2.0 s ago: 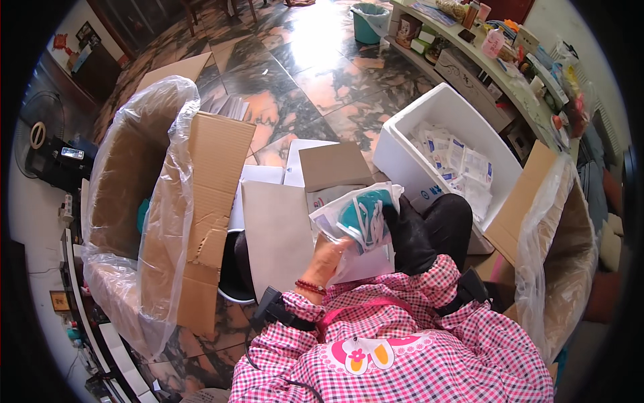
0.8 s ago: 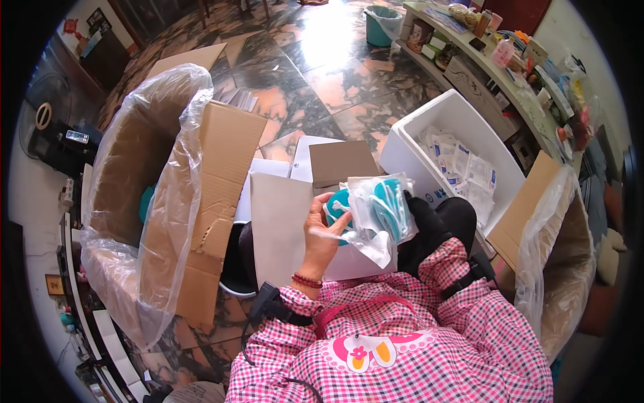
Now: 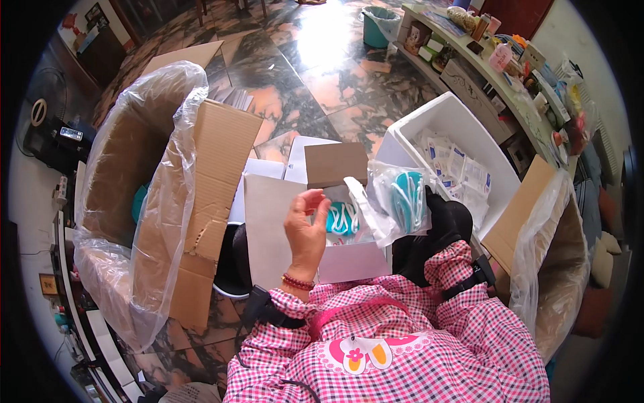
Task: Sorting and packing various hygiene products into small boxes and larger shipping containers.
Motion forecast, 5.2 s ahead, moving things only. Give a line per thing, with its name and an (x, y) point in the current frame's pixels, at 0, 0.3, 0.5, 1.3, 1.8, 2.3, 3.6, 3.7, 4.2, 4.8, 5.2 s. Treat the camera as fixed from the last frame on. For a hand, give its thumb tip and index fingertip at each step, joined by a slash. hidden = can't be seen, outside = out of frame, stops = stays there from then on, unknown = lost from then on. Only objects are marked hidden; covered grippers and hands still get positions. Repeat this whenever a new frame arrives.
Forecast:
bunch of clear plastic mask wrappers: (396, 201) (385, 207) (385, 204) (380, 204) (373, 209) (353, 229) (374, 220) (369, 219) (364, 213) (373, 193) (368, 204)
left hand: (328, 200)/(319, 190) (357, 224)/(358, 214) (349, 222)/(348, 211) (342, 220)/(345, 213) (345, 216)/(348, 205) (315, 206)/(344, 206) (341, 226)/(336, 212) (340, 227)/(335, 211) (344, 228)/(332, 208) (346, 210)/(346, 201) (351, 221)/(354, 215)
right hand: (388, 182)/(380, 179) (391, 179)/(382, 178) (392, 180)/(383, 178) (403, 178)/(393, 177) (408, 183)/(397, 183) (392, 205)/(384, 202) (413, 202)/(404, 197) (409, 203)/(401, 197) (402, 202)/(397, 197) (400, 182)/(397, 180) (405, 191)/(399, 197)

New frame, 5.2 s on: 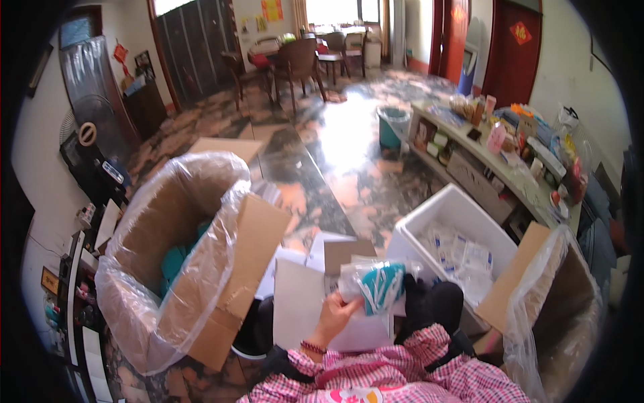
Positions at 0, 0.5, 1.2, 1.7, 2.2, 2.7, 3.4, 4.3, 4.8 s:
bunch of clear plastic mask wrappers: (374, 286) (377, 288) (376, 287) (372, 294) (393, 280) (383, 290) (380, 289) (407, 279) (396, 282)
left hand: (359, 298)/(362, 294) (363, 301)/(365, 291) (345, 295)/(345, 288) (361, 302)/(362, 286) (354, 291)/(354, 282) (372, 300)/(365, 288) (365, 292)/(353, 283) (357, 284)/(350, 277) (379, 300)/(379, 288)
right hand: (406, 275)/(402, 280) (406, 279)/(401, 280) (414, 288)/(416, 281) (395, 293)/(393, 290) (424, 280)/(426, 275) (411, 280)/(408, 280) (400, 282)/(396, 285) (442, 274)/(432, 275) (428, 279)/(418, 277)

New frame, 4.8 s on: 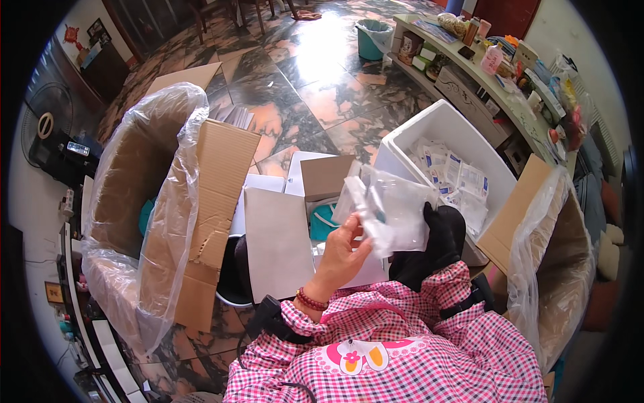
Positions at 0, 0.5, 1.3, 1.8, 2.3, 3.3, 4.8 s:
bunch of clear plastic mask wrappers: (390, 210) (379, 207) (358, 215) (364, 204) (377, 203) (471, 188) hidden
left hand: (371, 233)/(370, 218) (353, 229)/(358, 223) (330, 234)/(330, 224) (324, 224)/(324, 220) (324, 229)/(324, 230) (342, 235)/(343, 229) (354, 237)/(351, 228)
right hand: (425, 206)/(413, 203) (412, 206)/(405, 206) (385, 223)/(371, 219) (403, 215)/(390, 215) (399, 186)/(389, 178) (371, 220)/(374, 207) (379, 226)/(380, 221)

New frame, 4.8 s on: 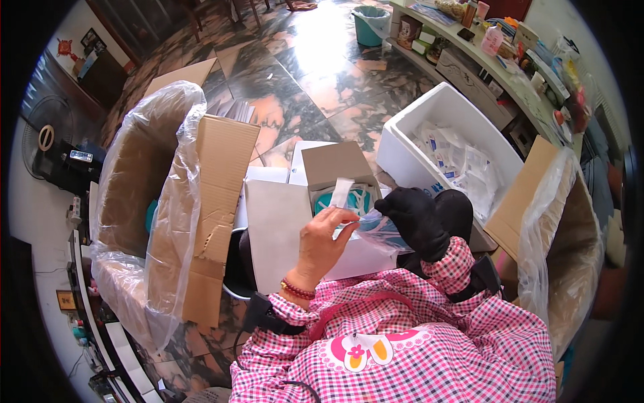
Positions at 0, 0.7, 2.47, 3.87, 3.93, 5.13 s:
stack of teal face masks: (340, 201) (340, 201) (334, 210) (338, 220) (340, 221) (328, 252)
single clear plastic mask wrapper: (374, 226) (381, 225) (476, 173) (457, 159) (457, 159) hidden
left hand: (356, 225)/(353, 216) (371, 239)/(370, 230) (323, 224)/(314, 216) (352, 258)/(349, 246) (353, 258)/(351, 245) (323, 230)/(318, 216)
right hand: (381, 213)/(382, 207) (390, 209)/(386, 201) (449, 183)/(454, 167) (355, 198)/(354, 194) (356, 203)/(355, 199) (369, 144)/(358, 133)

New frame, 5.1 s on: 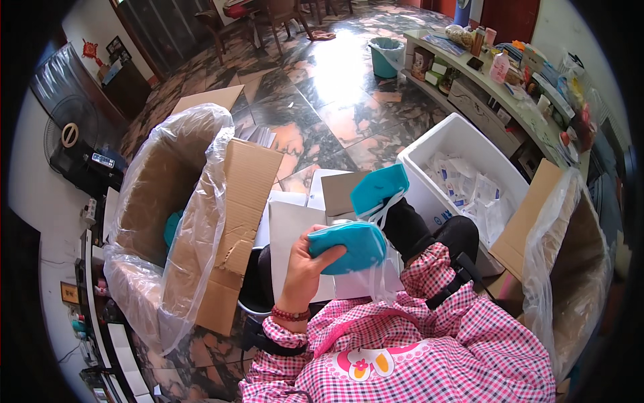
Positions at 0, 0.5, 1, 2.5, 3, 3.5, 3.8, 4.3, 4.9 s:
stack of teal face masks: (347, 247) (341, 222) (355, 239) (372, 261) (361, 235) (369, 243) (381, 238) (436, 207) (423, 222)
left hand: (339, 247)/(335, 235) (336, 230)/(328, 221) (338, 231)/(345, 229) (311, 229)/(312, 205) (330, 224)/(338, 214) (367, 240)/(365, 228) (369, 245)/(362, 222) (342, 249)/(341, 252) (344, 247)/(346, 232)
right hand: (382, 173)/(373, 163) (383, 212)/(379, 196) (373, 232)/(369, 215) (404, 253)/(393, 240) (381, 225)/(378, 213) (366, 253)/(361, 207) (382, 242)/(382, 225) (432, 200)/(429, 195) (417, 216)/(419, 212)

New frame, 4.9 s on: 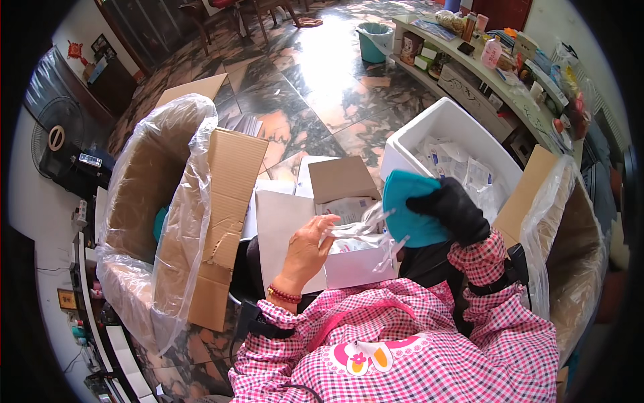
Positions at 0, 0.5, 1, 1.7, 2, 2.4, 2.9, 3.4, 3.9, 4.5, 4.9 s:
stack of teal face masks: (416, 209) (424, 212) (460, 202) (379, 262) (378, 273) (402, 290) (511, 222) (438, 225) (412, 210) (457, 184) (454, 200)
left hand: (335, 236)/(337, 219) (360, 233)/(359, 228) (312, 234)/(313, 246) (367, 265)/(380, 241) (347, 263)/(351, 251) (330, 271)/(327, 266) (203, 233)/(208, 238) (252, 273)/(256, 278) (249, 263)/(248, 262) (343, 276)/(343, 282) (321, 279)/(319, 278)
right hand: (409, 203)/(412, 198) (419, 209)/(421, 200) (457, 195)/(453, 187) (376, 260)/(358, 247) (367, 273)/(364, 271) (391, 281)/(384, 273) (506, 209)/(494, 196) (446, 210)/(429, 201) (417, 199)/(408, 196) (465, 172)/(454, 165) (462, 189)/(452, 183)

